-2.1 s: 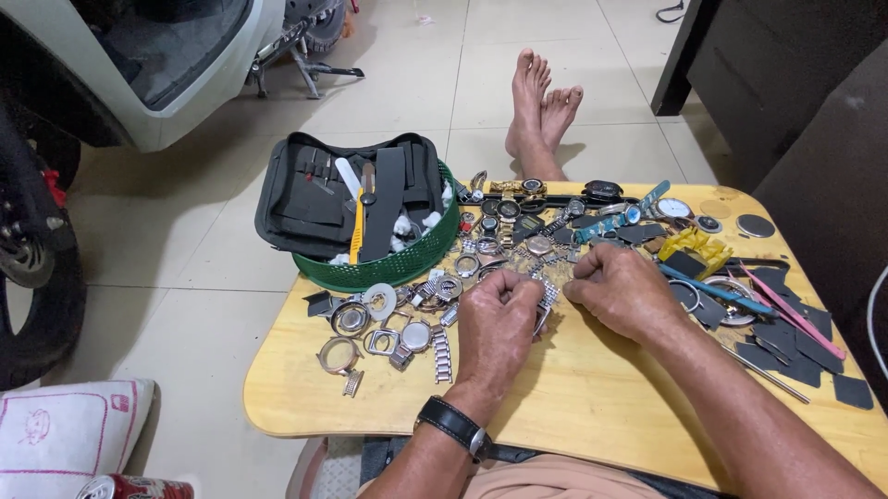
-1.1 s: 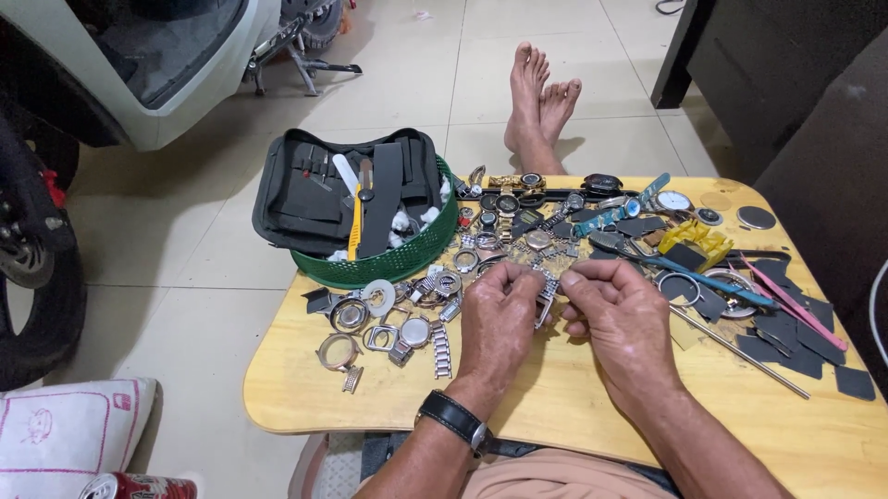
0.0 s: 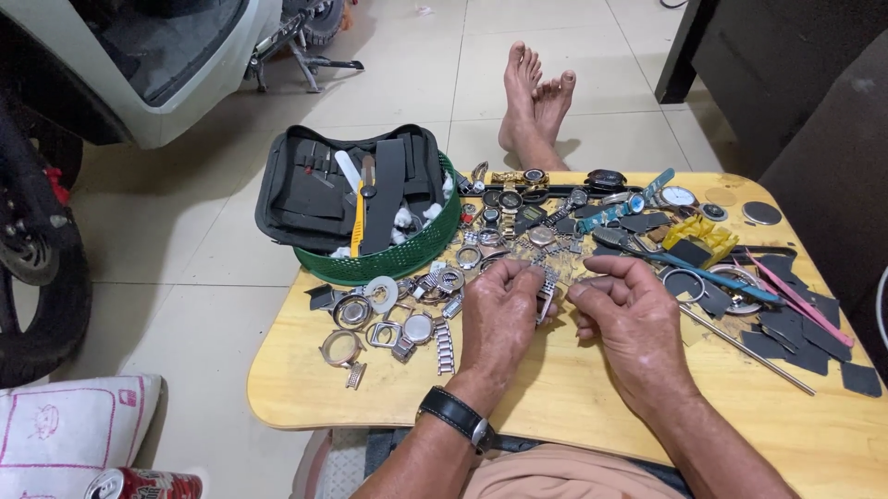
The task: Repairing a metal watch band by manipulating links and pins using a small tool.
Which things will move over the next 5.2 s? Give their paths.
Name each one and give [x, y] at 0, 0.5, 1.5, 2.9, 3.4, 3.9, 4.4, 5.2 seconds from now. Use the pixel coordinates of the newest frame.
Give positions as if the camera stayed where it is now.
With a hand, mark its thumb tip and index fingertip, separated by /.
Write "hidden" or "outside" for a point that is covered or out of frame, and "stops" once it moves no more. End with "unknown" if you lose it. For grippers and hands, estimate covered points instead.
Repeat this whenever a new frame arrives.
right hand: [573, 290]/[589, 263] [574, 289]/[593, 264] [579, 301]/[581, 274] [576, 296]/[588, 268] [576, 294]/[588, 269] [577, 295]/[587, 269] [575, 293]/[587, 270] [575, 289]/[584, 280]

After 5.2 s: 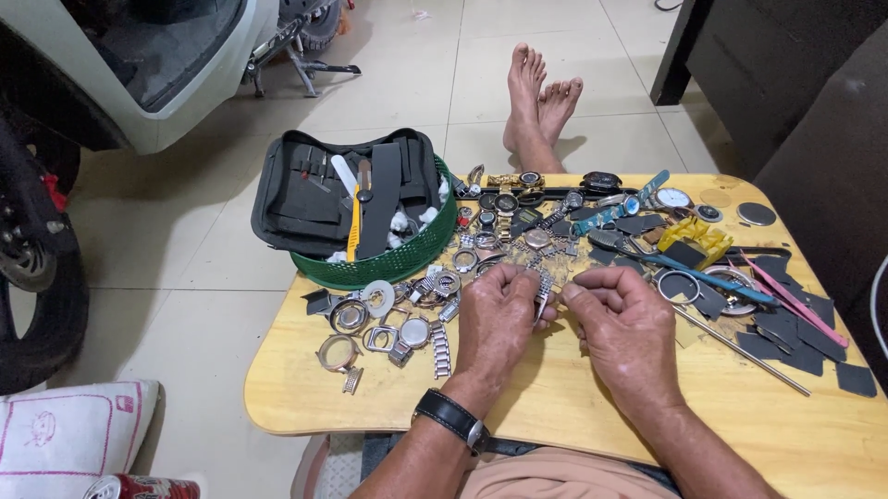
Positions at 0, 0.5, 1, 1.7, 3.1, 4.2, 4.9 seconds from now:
silver metal link watch band: [542, 294] [543, 295] [547, 299] [557, 311] stops
small hammer with thin metal handle: [721, 338] [721, 338] [721, 338] [721, 338] [700, 334] [703, 339] [698, 329]
left hand: [530, 280]/[541, 288] [535, 278]/[542, 289] [539, 281]/[550, 289] [570, 326]/[584, 298] [560, 310]/[559, 314] [559, 310]/[556, 312] [566, 312]/[564, 311]
right hand: [571, 291]/[580, 282] [581, 291]/[577, 274] [574, 295]/[571, 270] [578, 302]/[571, 301] [639, 294]/[658, 290] [657, 308]/[674, 312] [657, 298]/[674, 302]

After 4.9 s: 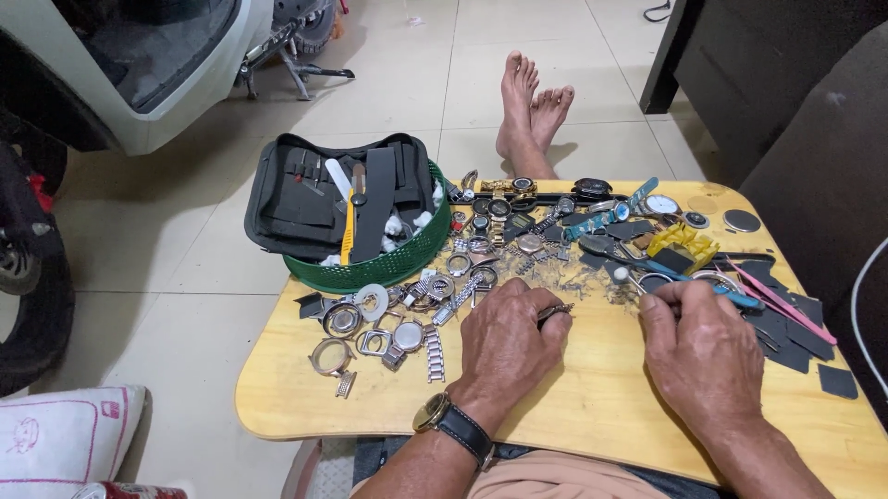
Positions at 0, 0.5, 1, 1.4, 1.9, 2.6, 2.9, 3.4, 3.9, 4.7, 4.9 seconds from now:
silver metal link watch band: [552, 312] [553, 313] [555, 313] [554, 314] [522, 269] [492, 273] stops
small hammer with thin metal handle: [690, 333] [657, 343] [655, 341] [651, 341] [707, 337] [695, 335] [687, 335] [672, 333] stops
silver wristwatch with pinkish round dial: [530, 244] [530, 244] [530, 244] [530, 244] [530, 244] [529, 243] [529, 242] [531, 241] [611, 226] [624, 229] [624, 229]
left hand: [560, 316]/[559, 315] [558, 318]/[559, 316] [557, 316]/[560, 316] [556, 317]/[559, 317] [529, 275]/[531, 262] [497, 265]/[495, 250] [501, 266]/[498, 252] [506, 269]/[503, 257] stops
right hand: [649, 302]/[665, 307] [617, 323]/[614, 306] [614, 323]/[609, 309] [610, 326]/[607, 310] [666, 306]/[664, 295] [535, 245]/[542, 236] [532, 250]/[539, 248] [536, 247]/[546, 232] [615, 225]/[634, 207] [544, 270]/[543, 255] [555, 264]/[554, 253]

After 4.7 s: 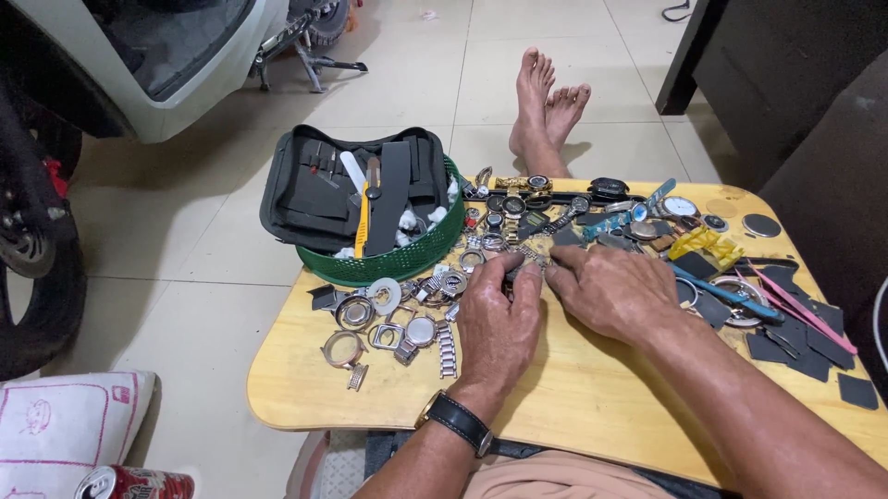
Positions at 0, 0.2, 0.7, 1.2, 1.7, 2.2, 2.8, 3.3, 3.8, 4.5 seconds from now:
left hand: [527, 265]/[523, 256] [527, 265]/[523, 256] [529, 263]/[525, 255] [530, 265]/[525, 255] [528, 265]/[524, 255] [507, 255]/[507, 249] [512, 252]/[510, 248] [515, 253]/[513, 250] [512, 256]/[508, 248] [510, 254]/[506, 247]
right hand: [562, 268]/[559, 253] [573, 262]/[571, 252] [567, 241]/[569, 239] [576, 240]/[566, 233] [584, 278]/[568, 268] [560, 274]/[545, 267] [601, 288]/[591, 267] [617, 283]/[600, 267] [548, 263]/[541, 255] [563, 269]/[547, 267]

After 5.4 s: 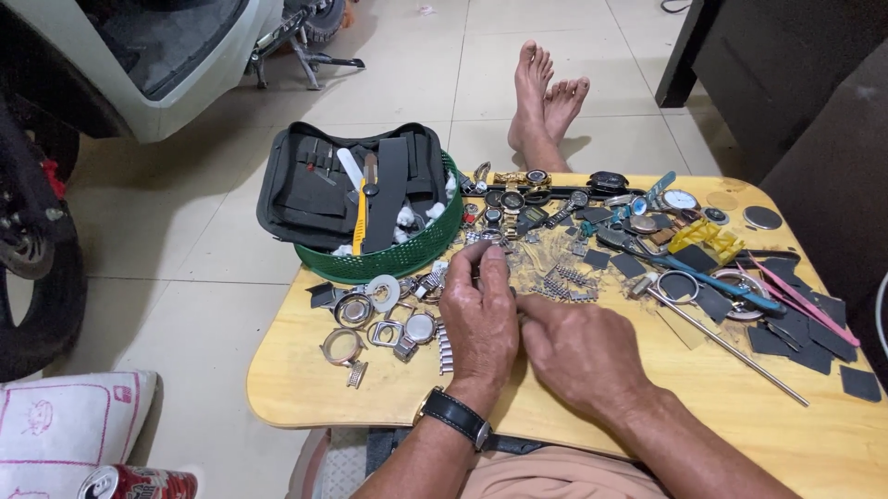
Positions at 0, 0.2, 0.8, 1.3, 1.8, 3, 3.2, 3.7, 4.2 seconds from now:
silver metal link watch band: [477, 270] [479, 270] [484, 270] [488, 269] [498, 279] [540, 282] [540, 282] [553, 282] [553, 289]
left hand: [495, 256]/[493, 245] [486, 250]/[490, 244] [446, 254]/[463, 245] [501, 255]/[497, 249] [509, 266]/[520, 271] [529, 275]/[547, 276] [534, 269]/[551, 261] [557, 285]/[560, 259] [562, 308]/[553, 262]
right hand: [534, 322]/[521, 310] [567, 297]/[556, 284] [545, 314]/[519, 294] [556, 299]/[560, 284] [556, 305]/[565, 290] [572, 293]/[574, 288] [569, 290]/[577, 284] [569, 288]/[568, 267] [585, 285]/[581, 283]

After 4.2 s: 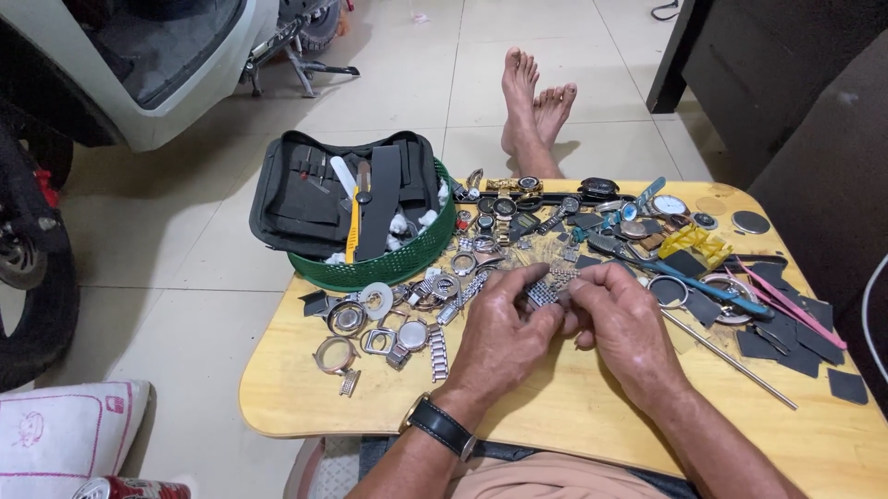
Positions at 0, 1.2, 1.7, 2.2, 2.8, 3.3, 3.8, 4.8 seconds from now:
silver metal link watch band: [542, 292] [555, 302] [560, 305] [558, 305] [560, 306] [556, 309] [529, 289] [530, 288]
left hand: [552, 311]/[542, 266] [547, 293]/[555, 306] [551, 297]/[556, 306] [546, 295]/[553, 306] [550, 297]/[557, 304] [548, 296]/[554, 302] [511, 272]/[522, 275] [515, 270]/[526, 278]
right hand: [574, 287]/[571, 286] [567, 301]/[565, 280] [577, 295]/[576, 280] [564, 305]/[565, 276] [562, 298]/[563, 277] [568, 301]/[562, 279] [575, 321]/[571, 307] [571, 311]/[567, 300]

